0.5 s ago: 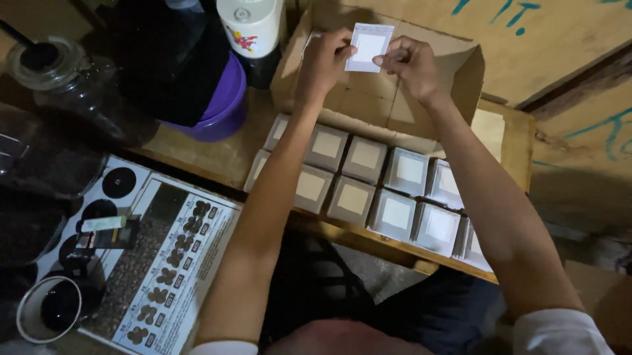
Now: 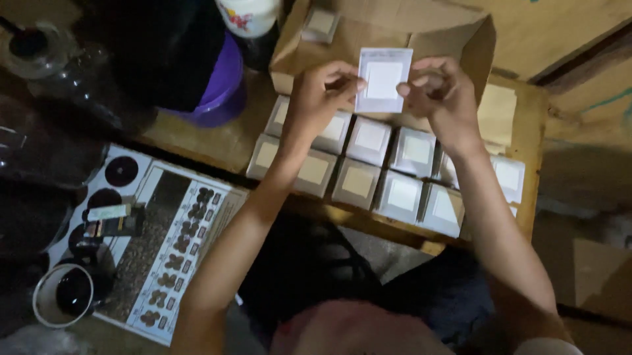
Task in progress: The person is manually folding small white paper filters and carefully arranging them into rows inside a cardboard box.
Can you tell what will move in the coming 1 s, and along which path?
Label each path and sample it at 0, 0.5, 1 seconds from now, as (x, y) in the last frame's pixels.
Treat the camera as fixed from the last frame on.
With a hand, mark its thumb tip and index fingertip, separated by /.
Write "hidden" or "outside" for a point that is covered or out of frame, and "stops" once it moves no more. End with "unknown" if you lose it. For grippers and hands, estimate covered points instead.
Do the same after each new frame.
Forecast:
small white paper filter: (383, 80) (362, 174) (365, 175)
left hand: (361, 84)/(359, 76) (351, 170)/(351, 157) (348, 169)/(342, 178)
right hand: (402, 89)/(413, 70) (379, 183)/(381, 178) (380, 185)/(381, 173)

